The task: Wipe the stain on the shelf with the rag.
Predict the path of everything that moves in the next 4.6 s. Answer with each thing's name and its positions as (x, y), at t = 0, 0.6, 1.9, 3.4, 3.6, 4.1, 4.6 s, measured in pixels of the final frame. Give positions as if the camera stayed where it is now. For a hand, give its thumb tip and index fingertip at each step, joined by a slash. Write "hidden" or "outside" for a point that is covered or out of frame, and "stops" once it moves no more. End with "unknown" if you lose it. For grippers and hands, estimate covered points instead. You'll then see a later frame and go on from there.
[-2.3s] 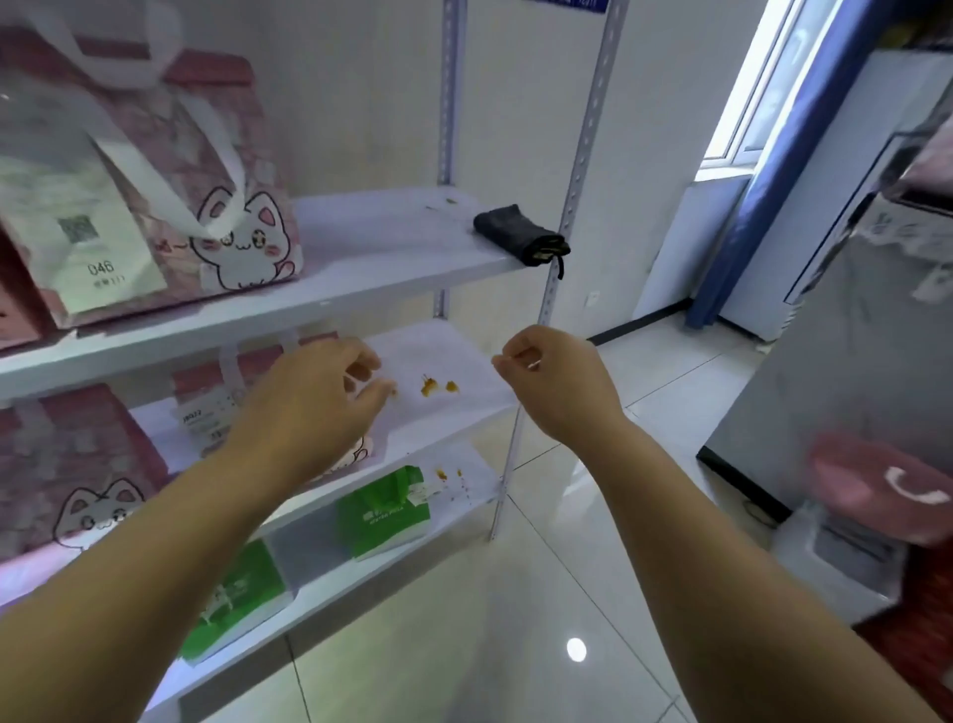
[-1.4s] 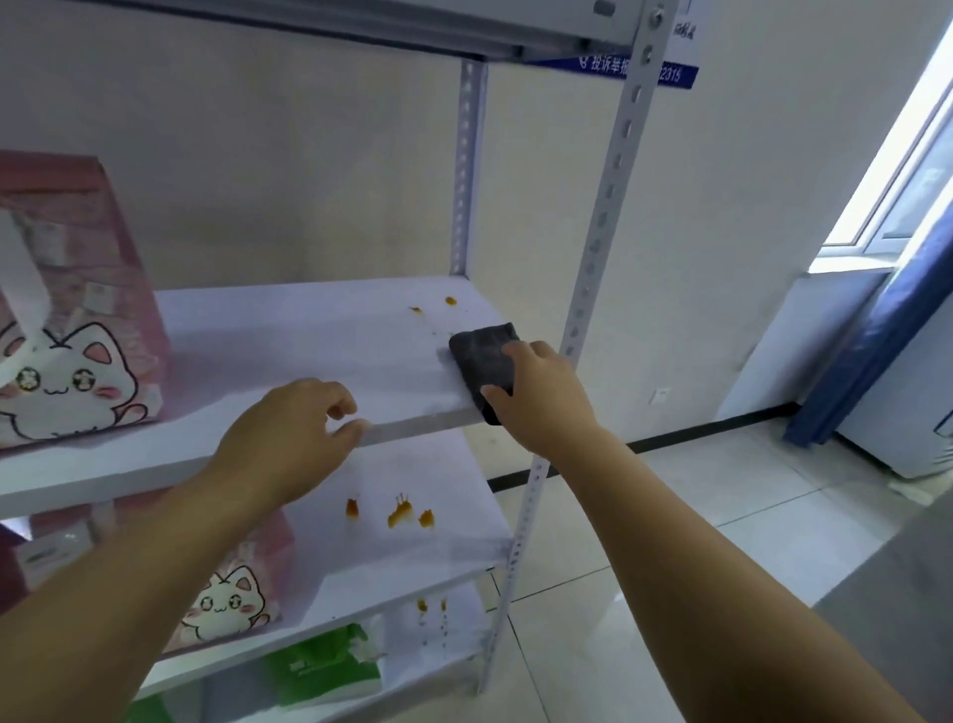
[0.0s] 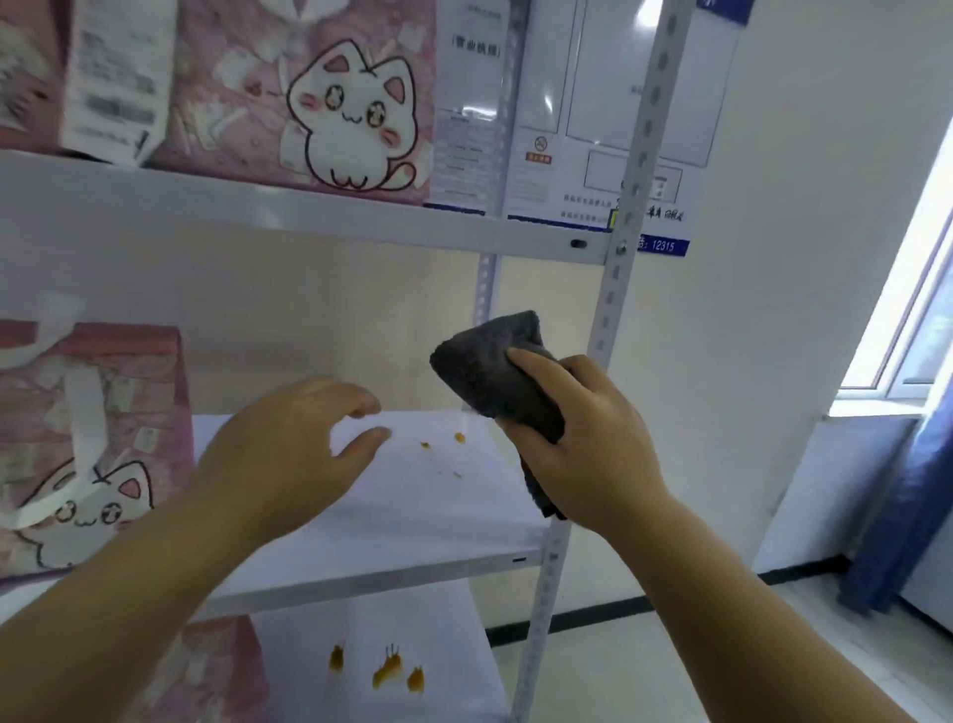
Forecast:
dark gray rag: (499, 380) (558, 164) (492, 201) (533, 205) (494, 202) (513, 185) (429, 415)
left hand: (387, 425)/(382, 401) (396, 243)/(401, 213) (395, 232)/(401, 226) (386, 235)/(403, 224) (384, 237)/(402, 224) (384, 271)/(389, 246) (347, 477)/(351, 459)
right hand: (500, 414)/(511, 348) (553, 180)/(564, 121) (494, 211)/(475, 202) (554, 212)/(538, 217) (510, 209)/(484, 208) (529, 197)/(499, 182) (476, 463)/(441, 418)

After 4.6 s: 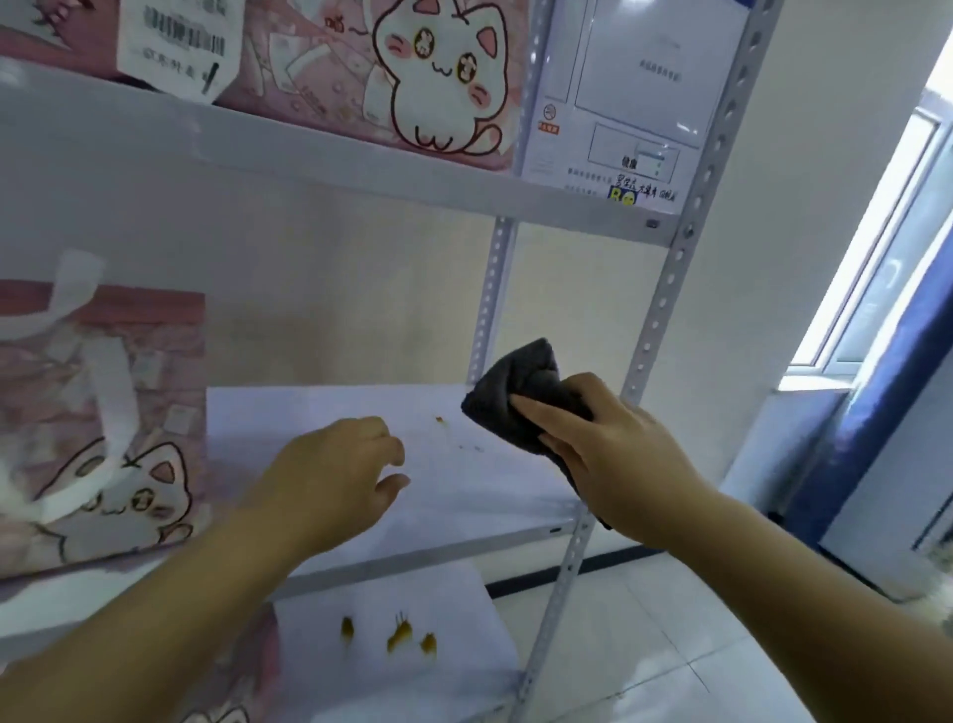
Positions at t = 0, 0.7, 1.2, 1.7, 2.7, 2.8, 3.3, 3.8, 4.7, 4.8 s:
dark gray rag: (518, 400) (496, 440) (459, 433) (421, 406) (450, 427) (424, 446) (459, 567) (466, 699) (456, 632) (443, 626)
left hand: (416, 461)/(411, 442) (388, 487)/(377, 480) (391, 470)/(374, 478) (389, 469)/(369, 477) (361, 503)/(359, 498) (357, 514)/(349, 511) (328, 636)/(324, 621) outside outside outside
right hand: (555, 446)/(521, 402) (500, 459)/(491, 439) (465, 449)/(455, 436) (426, 417)/(417, 409) (448, 441)/(443, 428) (425, 461)/(419, 445) (462, 606)/(454, 568) outside/(464, 696) (451, 654)/(456, 630) (438, 648)/(441, 622)

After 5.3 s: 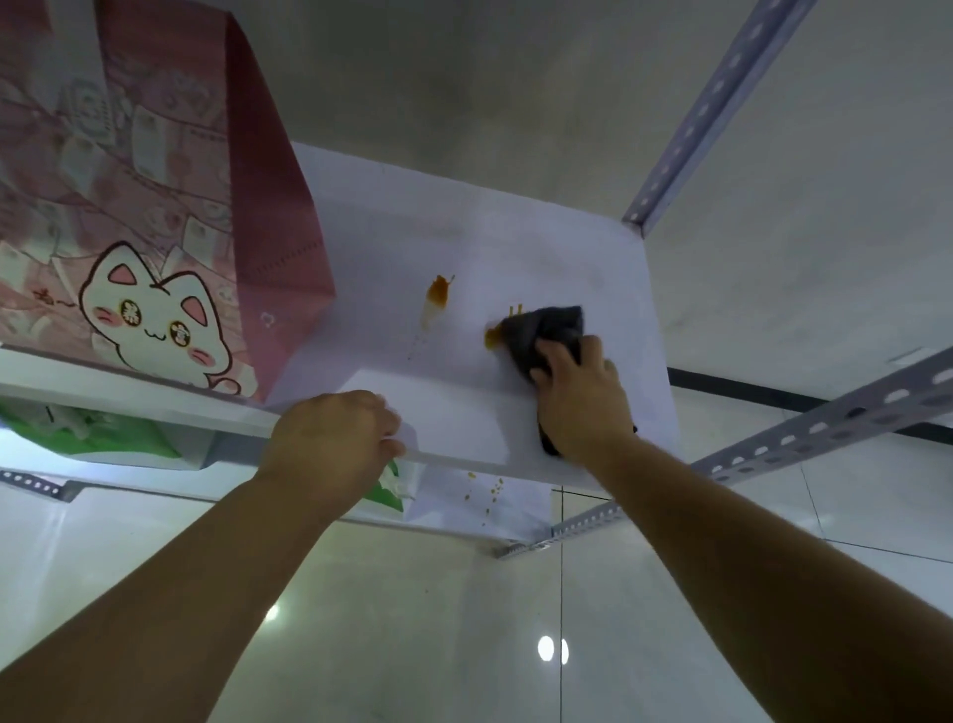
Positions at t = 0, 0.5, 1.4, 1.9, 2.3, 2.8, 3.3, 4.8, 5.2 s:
dark gray rag: (543, 341) (486, 375) (501, 272) (412, 357) (410, 369) (458, 409) (518, 578) (465, 501) (517, 446)
left hand: (407, 428)/(398, 418) (408, 425)/(401, 414) (359, 422)/(372, 425) (352, 445)/(376, 421) (346, 459)/(370, 432) (344, 473)/(360, 437) (379, 609)/(380, 572) (419, 540)/(433, 526) (426, 540)/(438, 533)
right hand: (541, 363)/(544, 336) (483, 414)/(483, 383) (494, 284)/(505, 252) (433, 374)/(408, 348) (426, 401)/(400, 370) (462, 443)/(446, 404) (522, 610)/(511, 564) (463, 515)/(459, 495) (504, 458)/(523, 444)

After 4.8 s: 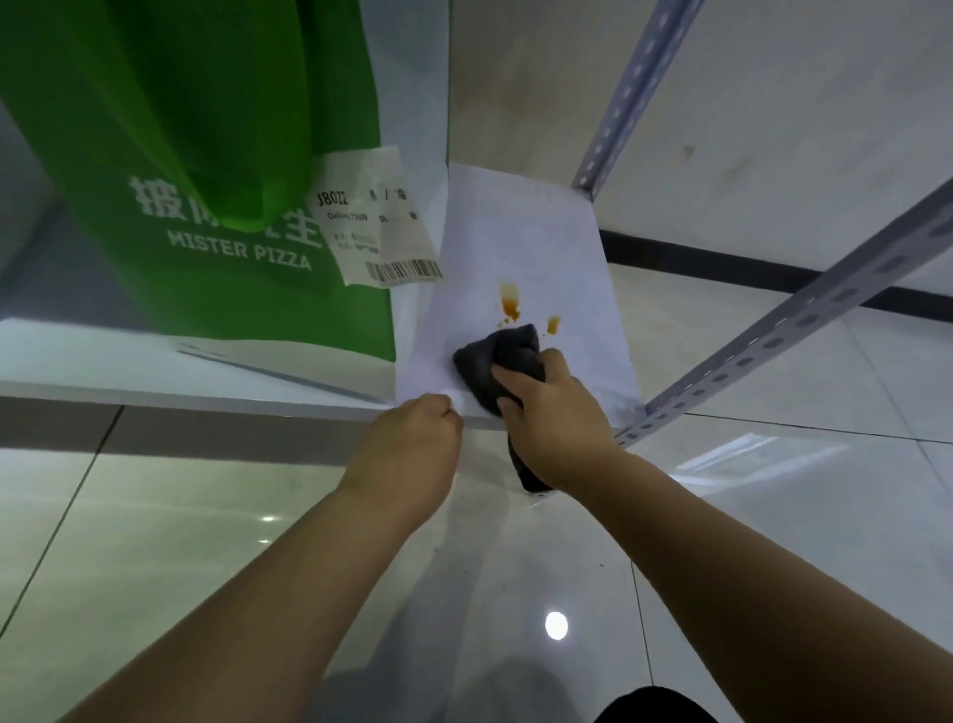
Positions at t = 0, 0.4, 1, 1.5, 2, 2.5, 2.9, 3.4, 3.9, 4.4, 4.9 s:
dark gray rag: (502, 368) (570, 289) (531, 272) (541, 294) (527, 397) (415, 465) (35, 420) outside outside outside outside
green Mister Pizza bag marked 14: (18, 186) (18, 186) (18, 186) (18, 186) (18, 186) (18, 186) (18, 186) (18, 186) (18, 186) outside (29, 130)
left hand: (429, 435)/(448, 413) (441, 433)/(461, 421) (434, 422)/(460, 406) (435, 427)/(463, 405) (441, 464)/(455, 441) (286, 549)/(279, 485) outside outside outside outside outside
right hand: (501, 390)/(489, 362) (552, 308)/(577, 290) (530, 291)/(524, 267) (538, 315)/(532, 288) (531, 426)/(516, 392) (437, 507)/(398, 454) (41, 469)/(34, 399) outside outside outside outside/(19, 343)

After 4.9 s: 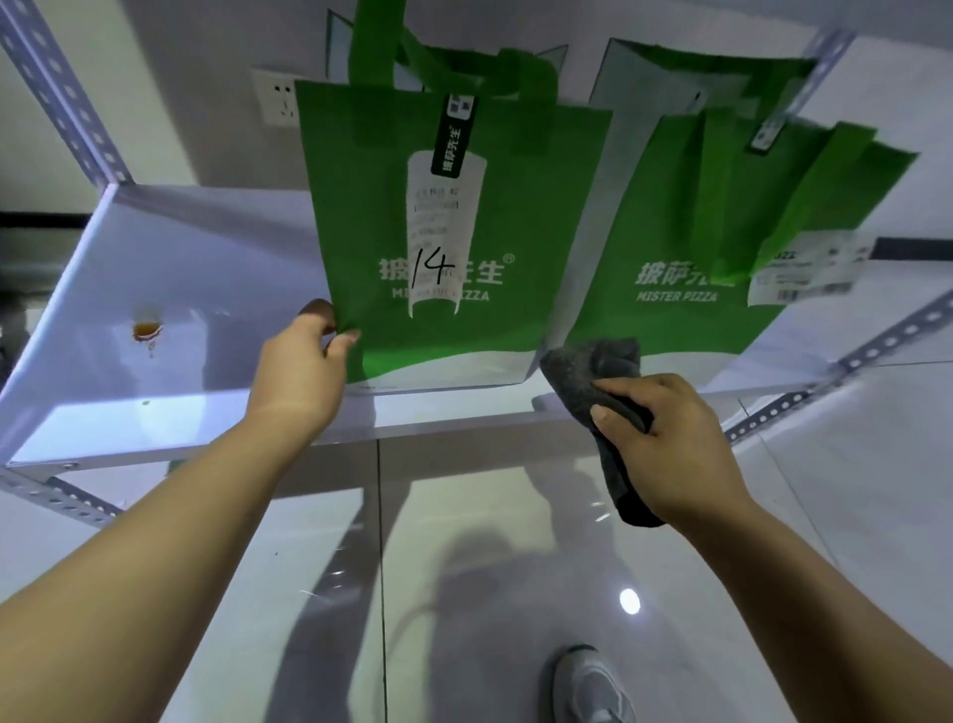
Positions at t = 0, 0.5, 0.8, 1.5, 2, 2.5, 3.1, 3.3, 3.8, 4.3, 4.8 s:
dark gray rag: (597, 388) (583, 407) (419, 402) (215, 310) (112, 333) (182, 291) (206, 232) (62, 286) (127, 300) (160, 406) hidden
green Mister Pizza bag marked 14: (447, 239) (499, 283) stops
left hand: (349, 327)/(343, 330) (373, 343)/(358, 314) (251, 435)/(255, 416) (65, 455)/(81, 454) (60, 455)/(82, 448) (56, 450)/(80, 447) (53, 452)/(77, 452) (49, 450)/(72, 455) (50, 449)/(73, 454) outside unknown
right hand: (596, 405)/(593, 377) (586, 426)/(579, 395) (424, 422)/(413, 392) (208, 327)/(225, 307) (138, 343)/(113, 334) (191, 307)/(185, 289) (204, 253)/(213, 241) (77, 301)/(56, 289) (140, 316)/(128, 296) (167, 410)/(165, 407) unknown

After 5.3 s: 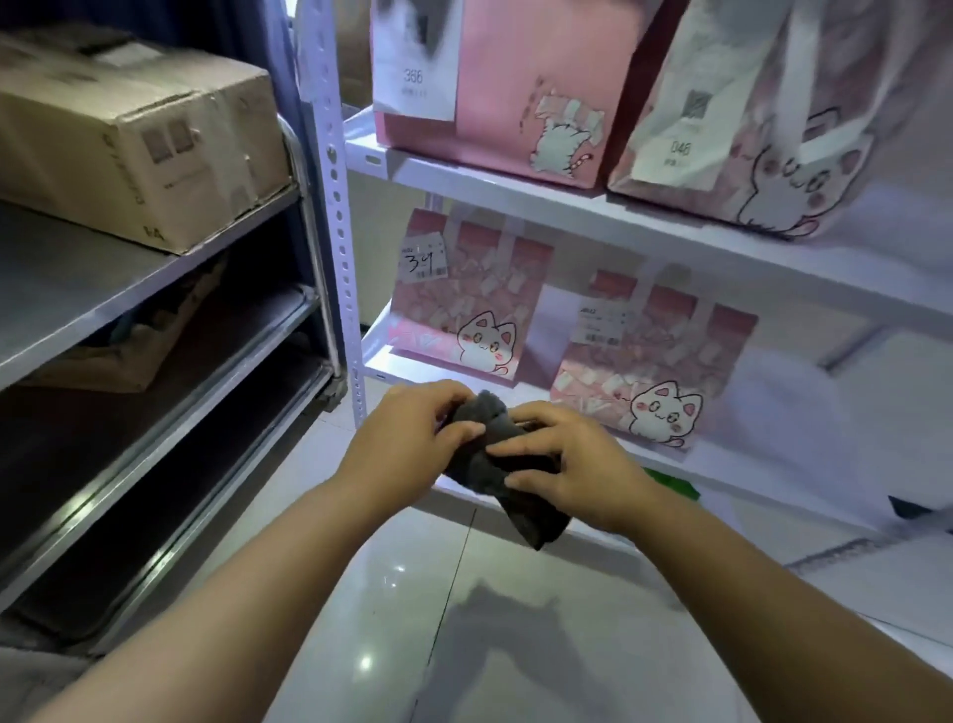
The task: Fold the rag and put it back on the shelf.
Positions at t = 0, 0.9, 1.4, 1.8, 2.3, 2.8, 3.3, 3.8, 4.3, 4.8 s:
dark gray rag: (499, 459) outside outside outside outside outside outside outside outside outside
left hand: (478, 418)/(487, 412) outside outside outside outside outside outside outside unknown
right hand: (504, 479)/(483, 450) outside outside outside outside outside outside unknown

